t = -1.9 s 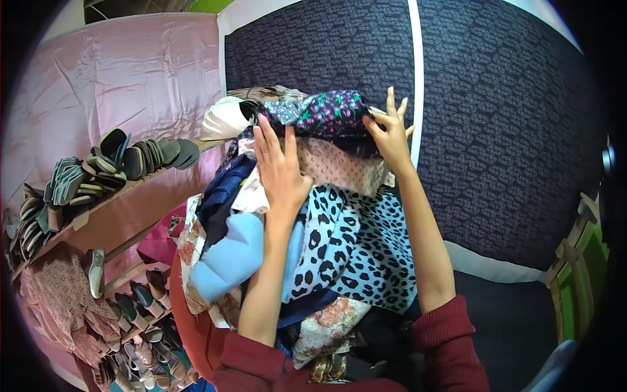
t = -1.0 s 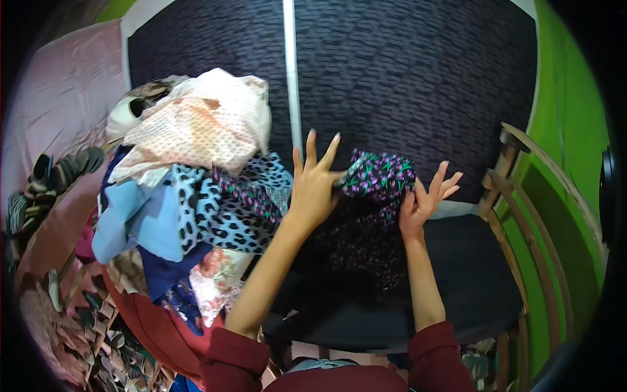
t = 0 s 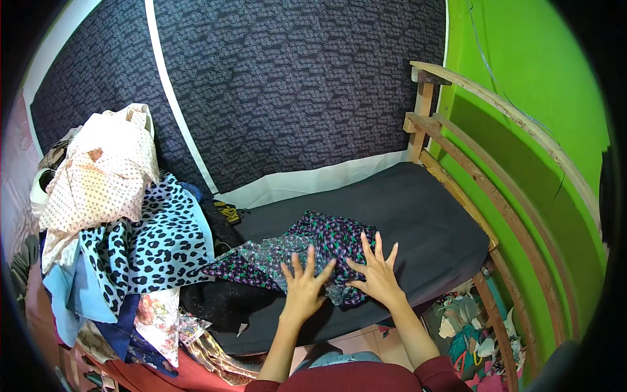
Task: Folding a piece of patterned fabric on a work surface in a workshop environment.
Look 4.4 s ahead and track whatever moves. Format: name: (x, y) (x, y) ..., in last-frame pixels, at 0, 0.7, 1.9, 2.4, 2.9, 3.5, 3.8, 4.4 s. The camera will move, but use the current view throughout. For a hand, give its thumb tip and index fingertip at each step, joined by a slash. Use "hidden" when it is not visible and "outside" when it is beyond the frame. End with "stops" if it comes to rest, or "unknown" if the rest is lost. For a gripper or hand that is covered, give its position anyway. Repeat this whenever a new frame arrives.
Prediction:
dark purple and green floral fabric: (313, 257) (324, 249) (347, 254) (356, 252) (352, 259) (343, 243) (338, 243) (338, 251)
left hand: (321, 295)/(331, 264) (296, 283)/(304, 270) (331, 284)/(338, 267) (314, 304)/(304, 300) (365, 263)/(354, 251) (285, 241)/(272, 236) (337, 261)/(319, 233) (292, 250)/(288, 236)
right hand: (349, 287)/(349, 261) (408, 235)/(403, 235) (408, 216)/(399, 207) (423, 221)/(424, 215) (370, 213)/(357, 197) (426, 175)/(425, 165) (392, 235)/(385, 200) (417, 210)/(416, 205)

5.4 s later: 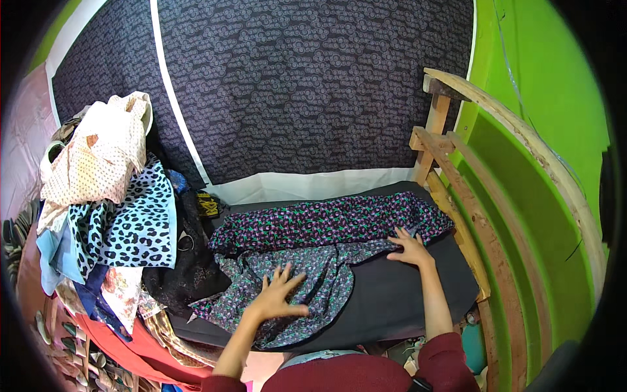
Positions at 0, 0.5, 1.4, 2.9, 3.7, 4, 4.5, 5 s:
dark purple and green floral fabric: (309, 255) (320, 261) (331, 277) (332, 266) (334, 285) (333, 281) (337, 260) (334, 267)
left hand: (308, 314)/(303, 276) (222, 316)/(227, 303) (276, 260)/(285, 240) (256, 268)/(258, 261) (255, 309)/(249, 306) (268, 260)/(282, 240) (272, 188)/(273, 178) (293, 277)/(287, 257)
right hand: (390, 259)/(391, 238) (440, 251)/(435, 245) (410, 235)/(407, 231) (396, 259)/(394, 256) (417, 293)/(416, 292) (418, 261)/(413, 253) (417, 188)/(412, 182) (378, 267)/(379, 247)

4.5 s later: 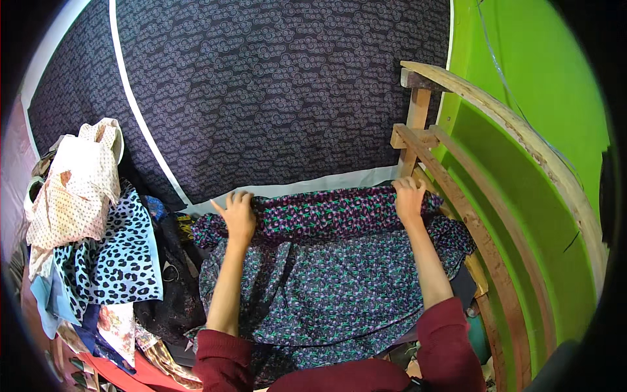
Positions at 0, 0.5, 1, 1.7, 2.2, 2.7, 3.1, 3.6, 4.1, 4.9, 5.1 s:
dark purple and green floral fabric: (325, 274) (323, 281) (317, 290) (324, 293) (331, 295) (330, 277) (329, 271) (326, 280) (328, 286) (330, 298) (324, 296)
left hand: (251, 207)/(250, 197) (283, 295)/(274, 275) (275, 292)/(259, 293) (253, 301)/(253, 305) (269, 287)/(272, 261) (251, 222)/(256, 212) (278, 286)/(269, 261) (258, 280)/(255, 274) (259, 285)/(256, 278) (254, 286)/(247, 268) (242, 285)/(241, 275)
right hand: (401, 191)/(395, 186) (368, 276)/(368, 255) (372, 269)/(371, 265) (389, 279)/(390, 277) (400, 258)/(396, 245) (392, 202)/(387, 194) (368, 260)/(367, 237) (372, 279)/(369, 268) (389, 263)/(389, 262) (374, 253)/(370, 238) (372, 239)/(368, 231)

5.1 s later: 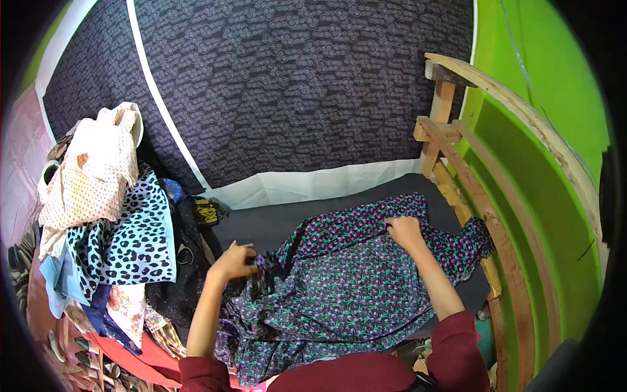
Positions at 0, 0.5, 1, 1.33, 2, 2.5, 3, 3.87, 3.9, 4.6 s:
dark purple and green floral fabric: (338, 284) (325, 273) (328, 274) (329, 274) (336, 264) (335, 251) (339, 266) (338, 268) (337, 269) (342, 262)
left hand: (256, 269)/(256, 258) (214, 196)/(203, 197) (290, 289)/(283, 260) (275, 280)/(273, 271) (296, 215)/(293, 203) (299, 213)/(289, 181) (281, 250)/(285, 240) (267, 289)/(272, 286) (271, 287)/(271, 285) (346, 277)/(351, 262)
right hand: (390, 230)/(387, 221) (389, 175)/(390, 174) (366, 243)/(369, 214) (373, 239)/(371, 220) (381, 174)/(379, 167) (364, 188)/(372, 153) (386, 232)/(379, 216) (393, 253)/(384, 240) (391, 249)/(383, 235) (383, 226)/(383, 224)

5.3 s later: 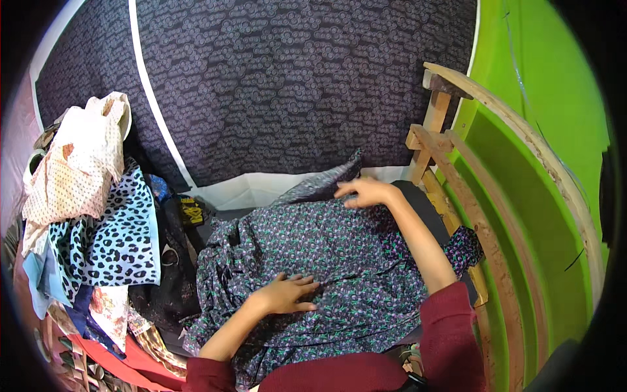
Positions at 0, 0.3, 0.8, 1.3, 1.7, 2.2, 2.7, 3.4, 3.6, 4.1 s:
dark purple and green floral fabric: (325, 274) (316, 280) (315, 282) (324, 259) (323, 255) (313, 294) (312, 325) (299, 391) outside outside
left hand: (315, 310)/(317, 283) (250, 331)/(237, 303) (238, 298)/(231, 291) (293, 333)/(287, 304) (273, 341)/(256, 313) (212, 369)/(210, 352) outside/(213, 387) outside outside outside
right hand: (351, 209)/(340, 198) (378, 292)/(371, 270) (394, 258)/(397, 256) (373, 270)/(374, 244) (361, 292)/(359, 284) (429, 325)/(426, 323) (423, 379)/(413, 366) outside/(382, 390) (435, 361)/(432, 352) outside

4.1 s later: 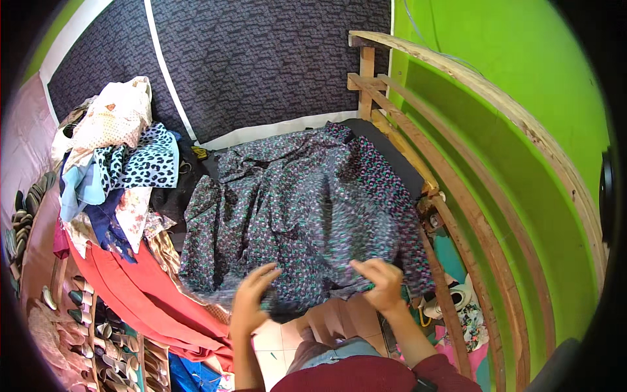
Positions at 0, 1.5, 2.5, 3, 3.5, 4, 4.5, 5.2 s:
dark purple and green floral fabric: (309, 216) (307, 232) (272, 232) (259, 229) (253, 239) (242, 250) (222, 250) (234, 241)
left hand: (262, 303)/(275, 271) (233, 324)/(238, 306) (235, 305)/(236, 284) (191, 318)/(188, 305) (153, 312)/(155, 307) (114, 304)/(112, 302) (176, 292)/(182, 298) (210, 294)/(209, 283)
right hand: (365, 278)/(355, 262) (437, 296)/(430, 280) (308, 296)/(301, 283) (347, 272)/(343, 258) (367, 296)/(352, 280) (465, 265)/(473, 245) (248, 323)/(228, 320) (305, 315)/(283, 295)

